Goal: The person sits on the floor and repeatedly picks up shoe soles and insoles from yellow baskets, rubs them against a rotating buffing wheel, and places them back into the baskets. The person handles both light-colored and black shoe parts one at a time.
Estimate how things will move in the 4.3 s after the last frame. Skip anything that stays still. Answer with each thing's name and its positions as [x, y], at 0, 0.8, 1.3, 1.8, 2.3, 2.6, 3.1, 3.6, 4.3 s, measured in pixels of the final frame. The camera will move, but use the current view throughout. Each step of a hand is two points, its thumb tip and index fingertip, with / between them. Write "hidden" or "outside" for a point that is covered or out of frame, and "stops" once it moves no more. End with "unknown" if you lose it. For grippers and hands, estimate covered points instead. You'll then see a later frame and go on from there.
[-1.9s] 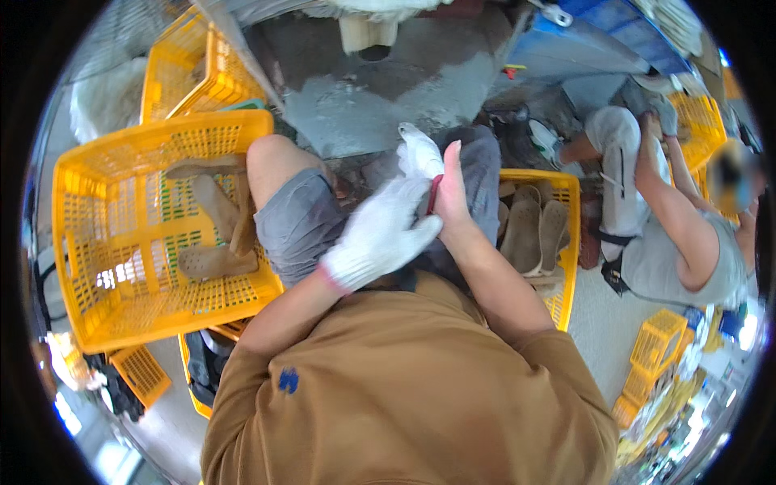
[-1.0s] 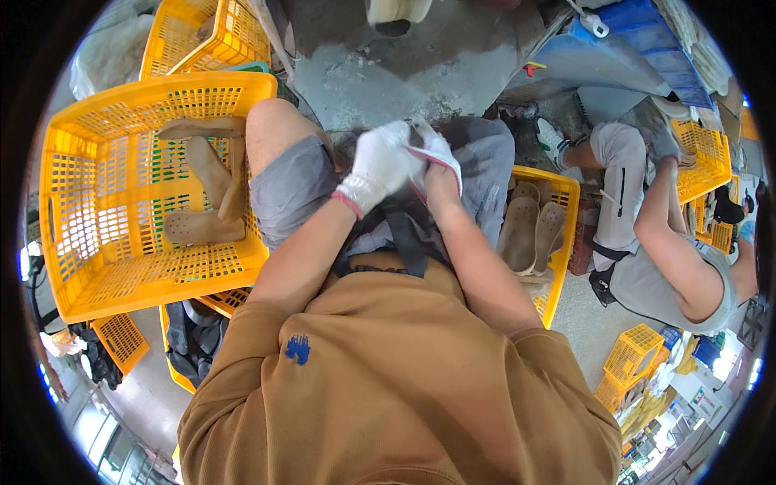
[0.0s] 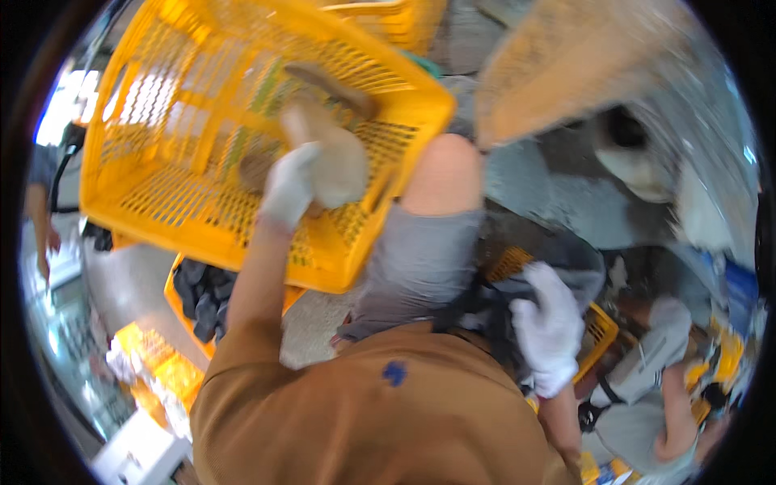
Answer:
beige shoe sole: [323, 148] [629, 252] [580, 245] [598, 183] [604, 222] [590, 194] [575, 216] [572, 232] [598, 242]
left hand: [311, 145]/[322, 140] [621, 186]/[631, 192] [611, 206]/[605, 200] [582, 167]/[565, 127] [616, 213]/[612, 208] [586, 128]/[597, 150] [568, 153]/[591, 172] [575, 141]/[588, 162] [577, 169]/[582, 182]
right hand: [518, 299]/[529, 267] [637, 292]/[652, 273] [634, 220]/[634, 207] [647, 212]/[636, 208] [598, 288]/[603, 267] [583, 232]/[595, 207] [564, 212]/[571, 180] [537, 268]/[579, 245] [564, 283]/[587, 244]

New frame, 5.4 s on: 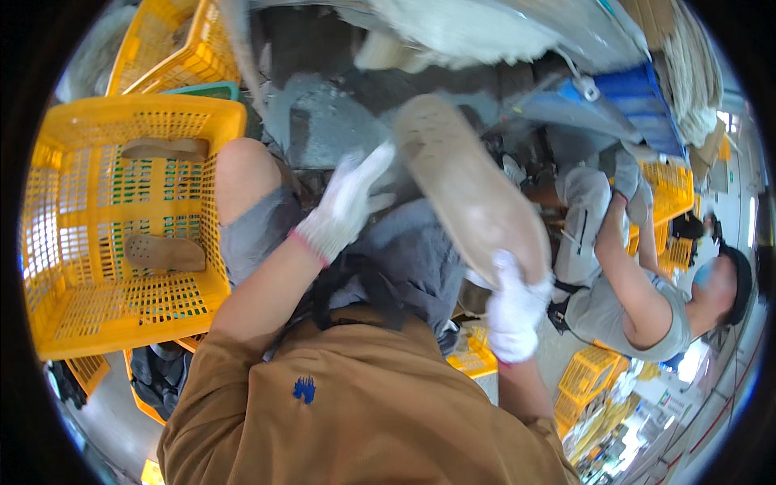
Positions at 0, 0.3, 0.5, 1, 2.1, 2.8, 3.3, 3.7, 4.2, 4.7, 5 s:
beige shoe sole: [470, 192] [468, 134] [388, 105] [461, 104] [408, 143] [403, 119] [444, 161] hidden hidden hidden hidden
beige shoe sole: [165, 252] [165, 252] [165, 252] [165, 252] [165, 252] [165, 252] [165, 252] [164, 254] [178, 155] [447, 104] [391, 149]
left hand: [390, 151]/[393, 145] [439, 64]/[455, 65] [384, 92]/[359, 80] [445, 69]/[450, 74] [360, 75]/[393, 79] [379, 61]/[410, 59] [367, 68]/[398, 78] [131, 238]/[127, 255] [139, 189]/[115, 167] [431, 85]/[429, 84] [403, 145]/[385, 129]
right hand: [497, 257]/[505, 234] [483, 160]/[484, 146] [466, 88]/[461, 86] [485, 129]/[527, 100] [367, 92]/[376, 82] [377, 134]/[400, 105] [395, 169]/[401, 144] [510, 278]/[526, 259] [356, 248]/[385, 169] [464, 151]/[471, 132] [444, 80]/[443, 74]

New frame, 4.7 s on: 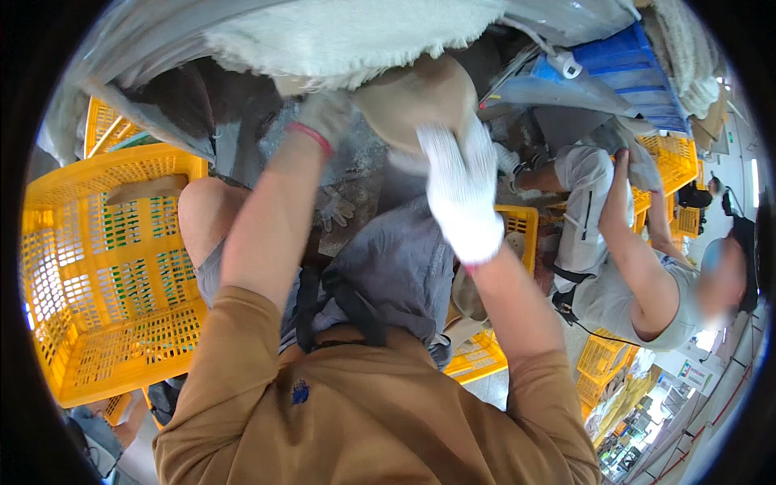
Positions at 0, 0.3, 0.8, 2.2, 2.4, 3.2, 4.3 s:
beige shoe sole: [412, 104] [356, 164] [379, 98] [376, 177] [373, 152] [503, 202] hidden
beige shoe sole: [147, 189] [147, 189] [147, 189] [147, 189] [147, 189] [147, 189] [451, 190]
left hand: [388, 87]/[389, 84] [365, 159]/[348, 141] [351, 96]/[332, 87] [306, 83]/[355, 77] [316, 92]/[349, 84] [230, 180]/[229, 168] [412, 150]/[424, 145]
right hand: [429, 159]/[433, 136] [392, 82]/[394, 75] [428, 89]/[443, 78] [305, 198]/[320, 154] [329, 213]/[359, 169] [434, 260]/[457, 220] [456, 286]/[466, 251]

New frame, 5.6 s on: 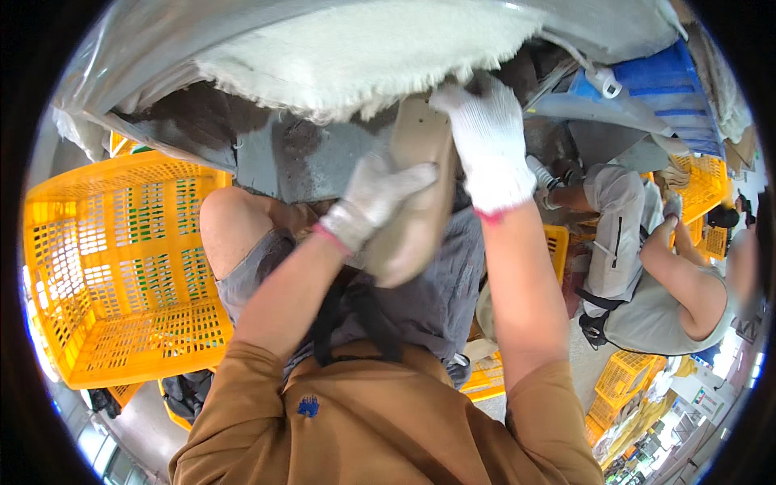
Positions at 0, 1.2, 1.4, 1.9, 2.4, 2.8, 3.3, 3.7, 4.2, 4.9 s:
beige shoe sole: [412, 192] [395, 188] [393, 184] [387, 159] [398, 190] [416, 196] [526, 362] [471, 360] stops
left hand: [431, 161]/[425, 150] [343, 66]/[388, 72] [349, 86]/[388, 97] [359, 87]/[378, 93] [320, 86]/[374, 67] [335, 90]/[376, 85] [390, 158]/[405, 180] [376, 197]/[373, 199] [362, 202]/[350, 199] [371, 173]/[367, 182]
right hand: [437, 109]/[456, 92] [314, 220]/[349, 158] [341, 252]/[372, 197] [336, 202]/[379, 164] [292, 199]/[323, 151] [408, 214]/[430, 180] [514, 373]/[526, 369] [583, 311]/[594, 299] unknown

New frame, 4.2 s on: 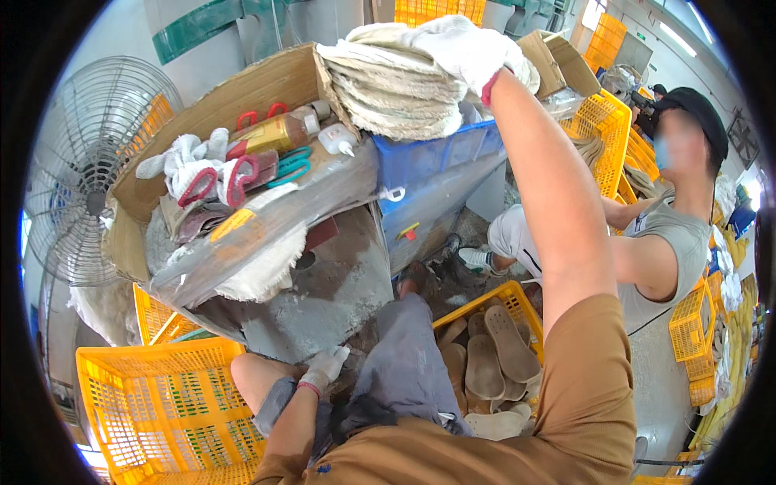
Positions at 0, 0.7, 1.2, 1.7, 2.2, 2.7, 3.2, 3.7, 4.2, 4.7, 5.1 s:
yellow plastic basket: [170, 412] [170, 412] [170, 412] [170, 412] [170, 412] [170, 412] [155, 432] outside hidden [636, 438] [542, 423]
yellow basket of beige soles: [491, 364] [491, 364] [479, 375] [530, 432] outside stops
white cloth buffing disc: [394, 36] [472, 356] [454, 376] [454, 376] hidden hidden hidden hidden hidden hidden hidden
left hand: [345, 348]/[340, 351] [340, 326]/[344, 334] [290, 337]/[290, 343] [297, 340]/[290, 346] [304, 345]/[297, 341] outside outside [294, 441]/[287, 417] [358, 408]/[381, 343] [390, 432]/[396, 396] [284, 365]/[282, 352]
right hand: [406, 42]/[406, 37] [500, 401]/[500, 387] [408, 321]/[408, 308] [469, 403]/[470, 403] outside [282, 422]/[269, 395] [250, 383]/[253, 387] unknown

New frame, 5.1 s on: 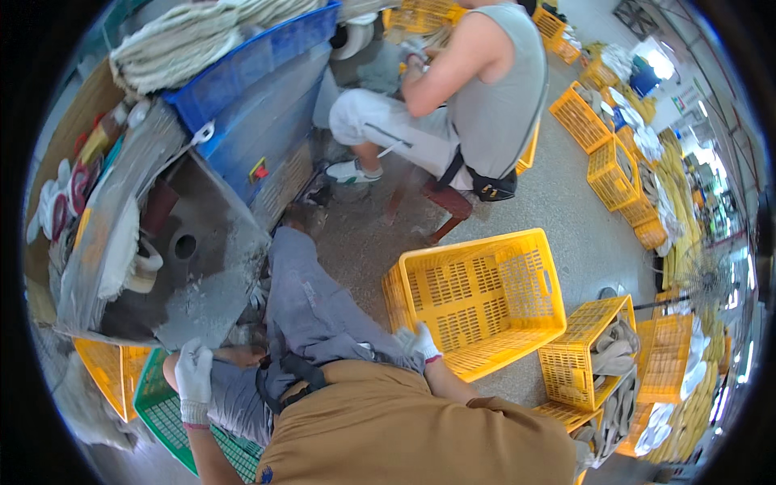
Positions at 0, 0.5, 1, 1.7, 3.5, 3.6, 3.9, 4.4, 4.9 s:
yellow plastic basket: [473, 303] [347, 285] [347, 285] [347, 285] hidden hidden hidden hidden hidden
yellow basket of black soles: outside outside outside outside outside outside outside outside [188, 474]
left hand: [204, 353]/[199, 343] [273, 469]/[273, 472] outside outside outside outside outside [231, 484]/outside [234, 400]/[236, 401]
right hand: [406, 324]/[405, 331] [399, 284]/[402, 287] [389, 252]/[393, 254] [363, 202]/[367, 201] outside outside outside [199, 465]/[179, 460] [229, 409]/[215, 407]

